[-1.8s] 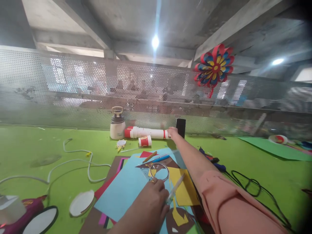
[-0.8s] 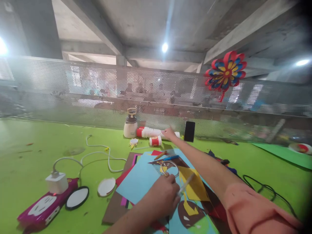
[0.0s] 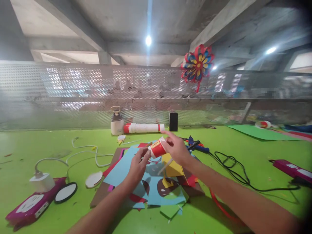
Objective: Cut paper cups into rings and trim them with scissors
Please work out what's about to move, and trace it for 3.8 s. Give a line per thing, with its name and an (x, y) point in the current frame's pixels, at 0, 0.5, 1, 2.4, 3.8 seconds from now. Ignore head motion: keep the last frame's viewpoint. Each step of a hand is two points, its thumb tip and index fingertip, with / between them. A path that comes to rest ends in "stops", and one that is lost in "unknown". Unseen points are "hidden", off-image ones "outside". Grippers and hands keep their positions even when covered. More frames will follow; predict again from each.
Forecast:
red and white paper cup: (157, 148) (158, 152) (150, 150) (151, 144) (159, 157)
large scissors with red and yellow handles: (211, 189) (211, 189) (211, 189) hidden (181, 164)
left hand: (152, 150)/(152, 150) (158, 152)/(160, 148) (150, 147)/(154, 149) (142, 141)/(149, 146) (161, 156)/(158, 147)
right hand: (159, 138)/(159, 133) (167, 148)/(164, 141) (163, 150)/(161, 146) unknown

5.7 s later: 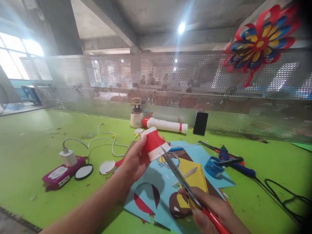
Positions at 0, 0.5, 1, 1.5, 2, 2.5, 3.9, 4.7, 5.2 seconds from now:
red and white paper cup: (155, 144) (156, 145) (156, 146) (158, 147) (158, 149) (158, 148) (158, 148) (159, 148) (161, 150)
left hand: (146, 134)/(157, 134) (147, 135)/(156, 134) (148, 136)/(156, 133) (150, 138)/(158, 136) (150, 139)/(160, 138) (149, 139)/(158, 136) (150, 140)/(159, 138) (149, 139)/(158, 136) (152, 141)/(160, 139)

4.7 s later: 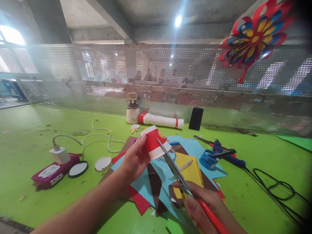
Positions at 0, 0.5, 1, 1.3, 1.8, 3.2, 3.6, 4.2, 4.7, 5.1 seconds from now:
red and white paper cup: (156, 143) (158, 145) (159, 145) (158, 147) (155, 141) (158, 147) (153, 139) (156, 142) (159, 144) (163, 145)
large scissors with red and yellow handles: (188, 190) (189, 191) (190, 191) (191, 187) hidden (196, 181) (199, 179) (196, 179) stops
left hand: (146, 134)/(155, 131) (148, 136)/(157, 133) (146, 131)/(157, 133) (149, 131)/(157, 133) (145, 134)/(149, 129) (161, 158)/(157, 142) (158, 145)/(150, 132) (161, 149)/(155, 138) (162, 156)/(159, 141) (163, 160)/(163, 139)

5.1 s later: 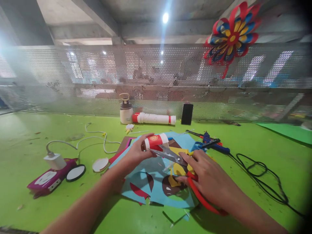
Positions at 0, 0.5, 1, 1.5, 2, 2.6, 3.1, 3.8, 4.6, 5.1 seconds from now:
red and white paper cup: (156, 142) (159, 143) (159, 140) (159, 137) stops
left hand: (157, 155)/(156, 136) (159, 154)/(161, 140) (161, 150)/(157, 136) (162, 149)/(155, 133) (162, 149)/(154, 131) (157, 142)/(153, 131) stops
right hand: (181, 175)/(180, 156) (181, 175)/(181, 155) (182, 171)/(181, 155) (192, 168)/(182, 155) (193, 167)/(182, 154) (196, 169)/(180, 157) (181, 171)/(176, 169) (181, 170)/(182, 179) (183, 171)/(179, 172) (182, 171)/(178, 175)

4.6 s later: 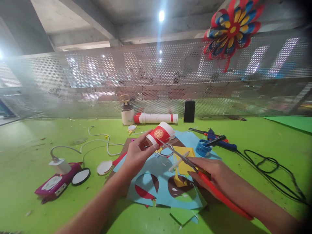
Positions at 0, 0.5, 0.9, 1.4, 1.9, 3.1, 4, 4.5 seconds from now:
left hand: (160, 144)/(154, 129) (160, 144)/(154, 130) (162, 146)/(155, 131) (160, 146)/(153, 129) (162, 146)/(155, 131) (158, 141)/(155, 129) (159, 141)/(153, 138) (159, 141)/(152, 138)
right hand: (188, 171)/(184, 172) (187, 171)/(184, 175) (187, 171)/(187, 177) (182, 178)/(180, 172) (184, 171)/(180, 171) (188, 172)/(181, 170) (184, 170)/(183, 176) (184, 172)/(179, 170)

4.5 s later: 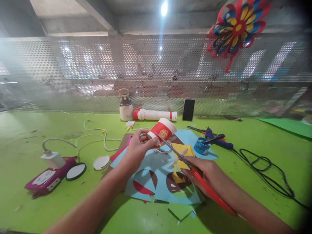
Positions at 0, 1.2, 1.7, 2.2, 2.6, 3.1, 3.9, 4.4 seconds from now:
left hand: (160, 137)/(152, 133) (157, 134)/(155, 132) (160, 136)/(157, 134) (160, 137)/(155, 133) (162, 140)/(158, 134) (158, 137)/(156, 131) (159, 137)/(160, 135) (163, 140)/(159, 133)

